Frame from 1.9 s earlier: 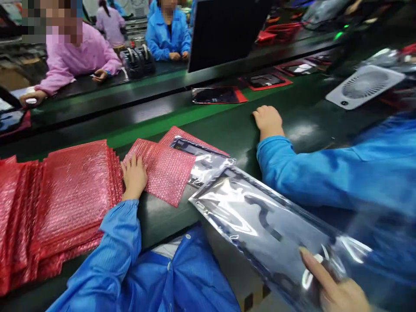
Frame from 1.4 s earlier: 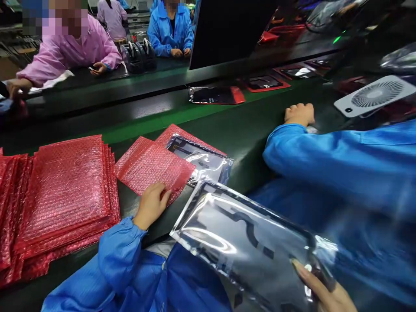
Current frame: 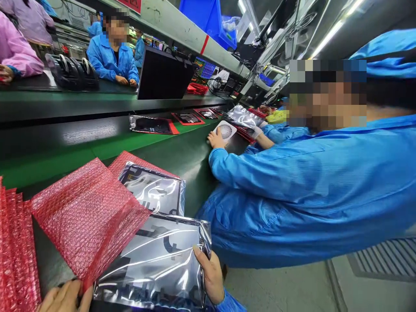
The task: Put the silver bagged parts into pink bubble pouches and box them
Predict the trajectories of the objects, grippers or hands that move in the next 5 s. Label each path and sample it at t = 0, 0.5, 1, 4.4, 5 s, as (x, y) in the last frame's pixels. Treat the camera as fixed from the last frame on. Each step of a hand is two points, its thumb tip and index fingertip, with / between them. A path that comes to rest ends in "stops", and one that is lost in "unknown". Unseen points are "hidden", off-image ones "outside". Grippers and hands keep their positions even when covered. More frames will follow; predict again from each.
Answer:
silver bagged part: (156, 262) (153, 266) outside hidden hidden
pink bubble pouch: hidden hidden (97, 210) outside outside
silver bagged part: (153, 191) (153, 191) (153, 191) (171, 227) (189, 228)
pink bubble pouch: (133, 166) (133, 166) (133, 166) (80, 98) (118, 204)
right hand: (195, 248)/(188, 247) (181, 257)/(174, 252) (169, 272)/(164, 241) (191, 232)/(183, 235) (194, 235)/(190, 232)

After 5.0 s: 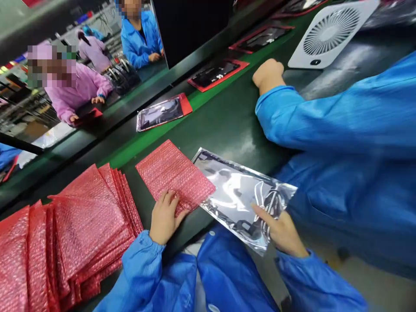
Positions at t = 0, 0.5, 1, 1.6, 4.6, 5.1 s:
silver bagged part: (242, 198) (231, 223) (221, 248) (234, 216) hidden hidden
pink bubble pouch: (174, 176) (167, 176) (164, 178) (160, 176) (90, 227) (84, 220)
silver bagged part: (159, 114) (159, 114) (159, 114) (159, 114) (159, 114) (148, 139)
pink bubble pouch: (184, 105) (184, 105) (184, 105) (184, 105) (184, 105) (167, 143)
left hand: (187, 211)/(180, 201) (181, 200)/(182, 200) (179, 204)/(179, 201) (170, 215)/(168, 217) unknown

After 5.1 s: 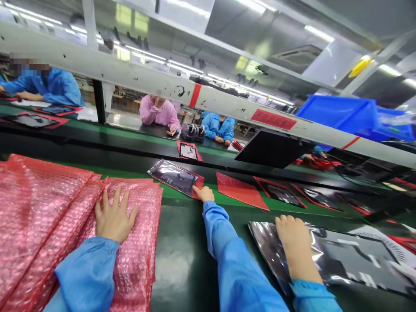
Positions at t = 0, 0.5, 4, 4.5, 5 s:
silver bagged part: (200, 197) (191, 208) hidden hidden hidden
pink bubble pouch: (213, 214) (191, 229) outside (206, 220) (201, 222)
left hand: (132, 207)/(125, 192) (133, 200)/(124, 186) (178, 225)/(178, 228) (175, 183)/(174, 180) (184, 284)/(183, 276)

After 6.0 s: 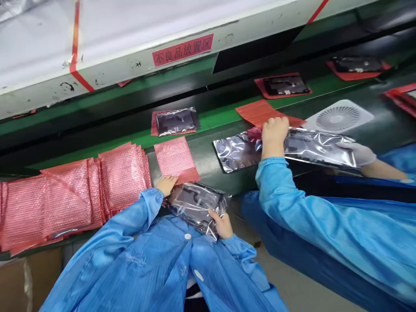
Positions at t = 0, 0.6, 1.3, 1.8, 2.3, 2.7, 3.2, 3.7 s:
silver bagged part: (198, 206) (205, 203) (195, 203) (181, 216) (180, 227) (182, 240) (183, 254) (161, 218)
pink bubble pouch: (176, 161) (173, 165) (173, 162) (177, 165) (178, 180) (182, 186) (181, 205) (192, 206)
left hand: (169, 189)/(178, 180) (168, 194)/(166, 196) (176, 188)/(175, 186) (164, 188)/(164, 187) (156, 206)/(158, 209) (156, 210)/(157, 217) (145, 235)/(149, 244) (127, 216)/(122, 225)
right hand: (208, 209)/(206, 211) (217, 204)/(216, 207) (192, 213)/(192, 210) (191, 180)/(191, 177) (197, 202)/(197, 203) (200, 200)/(205, 212) (206, 224)/(210, 236) (184, 197)/(199, 220)

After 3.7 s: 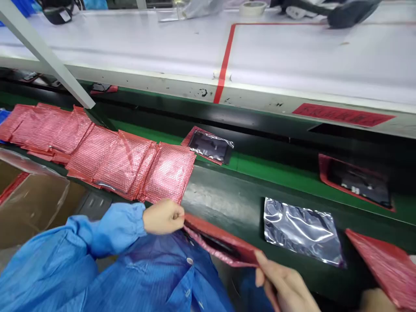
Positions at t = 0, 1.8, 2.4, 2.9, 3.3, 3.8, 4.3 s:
pink bubble pouch: (220, 241) (243, 196) stops
silver bagged part: (211, 146) hidden (226, 237) (234, 254) (241, 273) (219, 255) (224, 250)
pink bubble pouch: (190, 139) hidden (208, 198) (240, 191) (210, 182) (210, 187) (207, 188)
left hand: (179, 215)/(174, 221) (209, 186)/(207, 192) (210, 181)/(207, 183) (225, 193)/(237, 196) (205, 201)/(202, 203) (205, 213)/(204, 214) (194, 210)/(198, 206)

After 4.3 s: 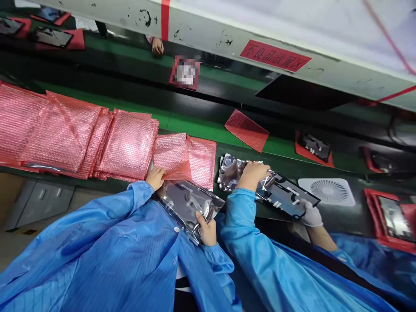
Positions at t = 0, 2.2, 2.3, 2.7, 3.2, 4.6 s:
silver bagged part: (190, 206) (172, 200) (173, 201) (170, 197) (167, 204) (206, 164)
pink bubble pouch: (172, 157) (178, 156) (181, 157) (179, 155) (176, 166) (203, 166)
left hand: (161, 179)/(164, 175) (160, 173)/(159, 163) (161, 173)/(161, 162) (150, 167)/(152, 164) (144, 181)/(146, 184) (166, 152)/(159, 156)
right hand: (239, 153)/(237, 161) (194, 186)/(199, 171) (195, 171)/(194, 164) (198, 179)/(193, 180) (193, 199)/(188, 203) (232, 176)/(229, 193)

